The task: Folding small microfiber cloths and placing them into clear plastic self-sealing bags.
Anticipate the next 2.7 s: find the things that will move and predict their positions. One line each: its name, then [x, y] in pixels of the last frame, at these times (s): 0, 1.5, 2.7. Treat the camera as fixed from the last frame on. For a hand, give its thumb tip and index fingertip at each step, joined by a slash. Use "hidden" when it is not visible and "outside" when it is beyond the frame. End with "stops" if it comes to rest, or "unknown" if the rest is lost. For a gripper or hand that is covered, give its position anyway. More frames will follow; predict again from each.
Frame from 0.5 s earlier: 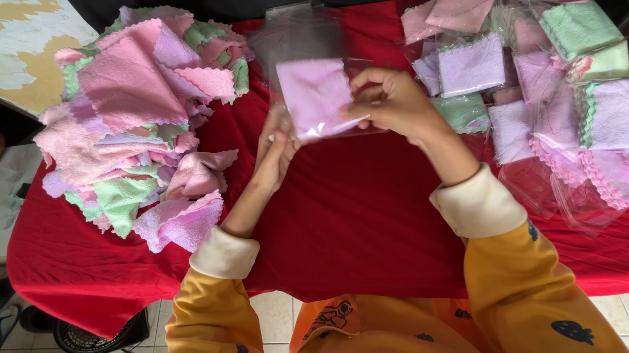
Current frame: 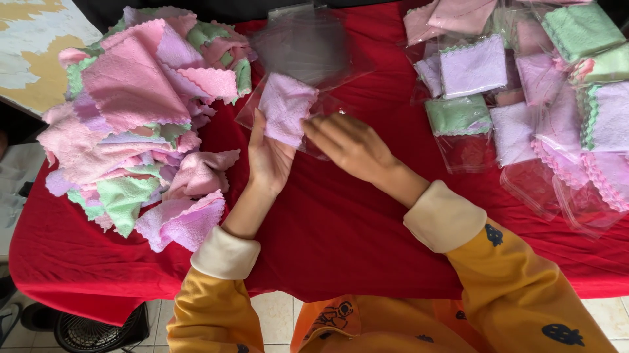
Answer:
left hand: [256, 109]/[283, 99] [265, 113]/[296, 98] [272, 113]/[293, 108]
right hand: [311, 134]/[305, 127] [298, 145]/[285, 125] [314, 150]/[282, 129]

